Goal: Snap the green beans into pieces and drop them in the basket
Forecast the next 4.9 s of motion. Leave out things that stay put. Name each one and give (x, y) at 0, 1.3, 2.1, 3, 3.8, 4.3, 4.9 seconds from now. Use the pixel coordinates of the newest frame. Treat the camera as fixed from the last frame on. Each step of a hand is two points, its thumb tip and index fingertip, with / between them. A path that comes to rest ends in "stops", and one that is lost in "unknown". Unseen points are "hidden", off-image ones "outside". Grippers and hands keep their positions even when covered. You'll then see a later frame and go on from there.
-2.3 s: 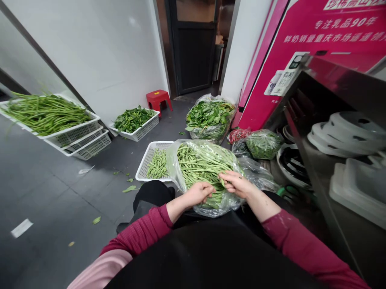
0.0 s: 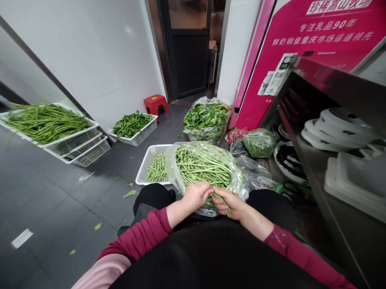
handful of snapped green bean pieces: hidden (233, 165) (232, 168) (223, 194) (223, 203) (224, 208) (229, 178)
long green bean: hidden (234, 147) (223, 158) (216, 185) (213, 186) (211, 190) hidden
left hand: (213, 191)/(213, 195) (215, 184)/(218, 186) (213, 196)/(207, 201) (215, 178)/(216, 182) (218, 188)/(219, 189) (211, 184)/(210, 188) (211, 191)/(213, 194)
right hand: (213, 188)/(214, 195) (227, 167)/(229, 170) (225, 168)/(229, 174) (218, 177)/(218, 185) (217, 184)/(215, 190) (213, 193)/(213, 195) (221, 174)/(224, 176)

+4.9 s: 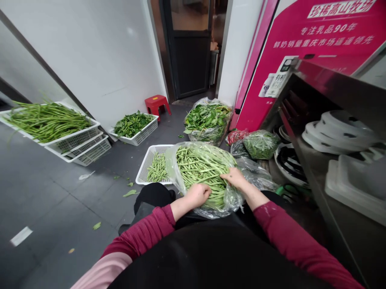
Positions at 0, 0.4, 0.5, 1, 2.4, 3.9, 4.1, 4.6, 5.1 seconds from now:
handful of snapped green bean pieces: (229, 178) (223, 191) (220, 192) (230, 202) (228, 210) (234, 203) (232, 200) stops
long green bean: (218, 169) (208, 167) (207, 167) (210, 182) (208, 183) hidden hidden hidden hidden
left hand: (211, 191)/(213, 194) (215, 186)/(217, 193) (213, 188)/(213, 196) (202, 169)/(204, 178) (201, 169)/(204, 169) (200, 176)/(204, 174) (205, 169)/(209, 165) (203, 169)/(205, 168) (201, 172)/(208, 171)
right hand: (221, 175)/(224, 176) (210, 177)/(214, 181) (208, 178)/(213, 182) (216, 191)/(219, 195) (215, 192)/(212, 194) (223, 192)/(223, 193) (223, 189)/(224, 191) (224, 189)/(225, 191) (218, 189)/(217, 190)

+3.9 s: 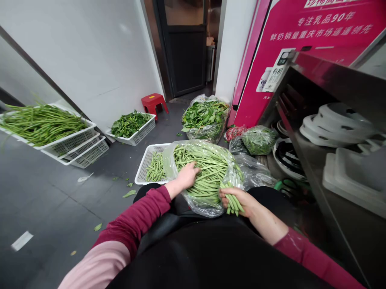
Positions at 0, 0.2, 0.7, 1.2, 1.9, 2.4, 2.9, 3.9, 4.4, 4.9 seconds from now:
handful of snapped green bean pieces: (232, 201) (230, 199) (231, 200) (229, 198) (226, 190) (231, 201) (227, 198) (228, 193) (227, 204) (176, 148)
long green bean: hidden hidden hidden (208, 181) (219, 166) (211, 181) (190, 175) (204, 191) (212, 197) hidden
left hand: (198, 175)/(202, 173) (203, 167)/(206, 164) (200, 167)/(203, 167) (198, 171)/(206, 170) (217, 204)/(215, 209) (200, 163)/(202, 167) (200, 173)/(194, 177) (213, 189)/(207, 195) (208, 199)/(208, 201) (194, 180)/(194, 176)
right hand: (220, 190)/(221, 192) (221, 187)/(221, 189) (221, 187)/(223, 189) (215, 187)/(215, 188) (217, 178)/(216, 180) (218, 188)/(214, 187) (219, 181)/(221, 185) (220, 180)/(222, 183) (216, 196)/(215, 193) (167, 142)/(168, 142)

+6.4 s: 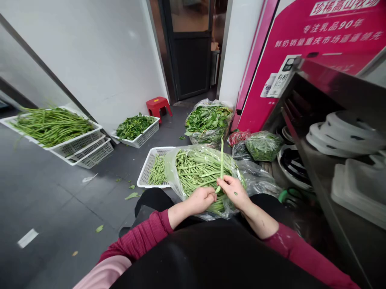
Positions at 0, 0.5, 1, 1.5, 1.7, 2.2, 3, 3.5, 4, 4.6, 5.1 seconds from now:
handful of snapped green bean pieces: hidden hidden hidden (223, 196) (219, 195) (228, 202) (226, 199) (222, 201) (233, 202) (230, 209) (222, 205)
long green bean: (221, 165) (214, 176) (209, 176) (215, 187) (211, 186) hidden hidden hidden hidden hidden hidden
long green bean: hidden hidden hidden hidden hidden hidden (212, 188) (218, 184) (216, 176) (215, 187) (215, 194)
left hand: (213, 195)/(215, 202) (207, 175)/(209, 173) (199, 160)/(199, 162) (221, 185)/(216, 187) (212, 176)/(210, 178) (212, 189)/(209, 190) (208, 194)/(204, 198) (211, 206)/(211, 212) (211, 170)/(211, 174) (211, 174)/(213, 179) (222, 194)/(217, 194)
right hand: (218, 179)/(219, 186) (218, 183)/(221, 192) (218, 189)/(216, 194) (218, 183)/(219, 189) (216, 185)/(214, 192) (225, 179)/(225, 185) (220, 180)/(218, 183) (217, 182)/(217, 189) (225, 183)/(226, 191) (218, 187)/(219, 197) (219, 185)/(217, 193)

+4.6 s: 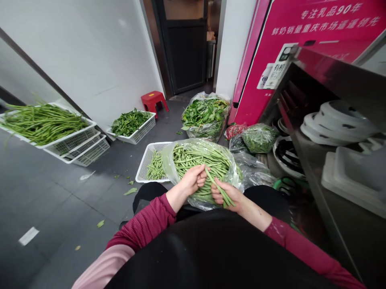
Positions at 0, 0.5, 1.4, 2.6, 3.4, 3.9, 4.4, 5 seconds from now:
handful of snapped green bean pieces: (226, 198) (218, 195) (221, 193) (228, 190) (224, 196) (226, 204) (227, 191) (223, 185)
long green bean: hidden hidden (209, 168) (207, 176) (217, 188) (212, 193) hidden hidden
left hand: (207, 166)/(210, 171) (218, 185)/(214, 185) (203, 176)/(201, 177) (209, 173)/(205, 176) (216, 189)/(215, 191) (203, 192)/(203, 193) (194, 168)/(197, 167) (213, 181)/(211, 193)
right hand: (214, 178)/(216, 188) (215, 177)/(214, 184) (216, 179)/(216, 179) (222, 174)/(225, 180) (216, 178)/(217, 185) (216, 193)/(215, 192) (219, 180)/(221, 182) (216, 176)/(217, 174)

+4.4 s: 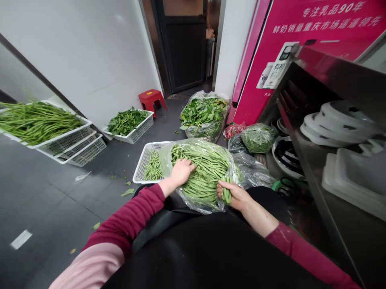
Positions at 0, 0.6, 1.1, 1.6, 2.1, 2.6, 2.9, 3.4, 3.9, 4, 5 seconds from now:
handful of snapped green bean pieces: (226, 193) (222, 187) (223, 199) (223, 202) (224, 195) (223, 206) (222, 202) (226, 198) (217, 195) (217, 197) (227, 206)
long green bean: hidden (216, 162) (214, 172) (209, 178) (213, 186) (209, 194) hidden hidden hidden hidden hidden
long green bean: hidden hidden hidden hidden hidden hidden hidden hidden (206, 174) (206, 175) (213, 187)
left hand: (193, 169)/(196, 168) (212, 183)/(211, 196) (206, 175)/(203, 167) (206, 165)/(202, 168) (213, 181)/(210, 185) (211, 185)/(206, 189) (190, 173)/(192, 167) (192, 163)/(193, 163) (200, 162)/(201, 161) (200, 162)/(201, 159) (208, 161)/(210, 167)
right hand: (218, 182)/(220, 183) (215, 179)/(216, 176) (214, 186)/(214, 184) (216, 187)/(213, 189) (217, 181)/(218, 184) (211, 195)/(210, 197) (213, 192)/(212, 192) (220, 186)/(220, 187) (207, 186)/(208, 185) (208, 185)/(210, 187) (216, 195)/(214, 196)

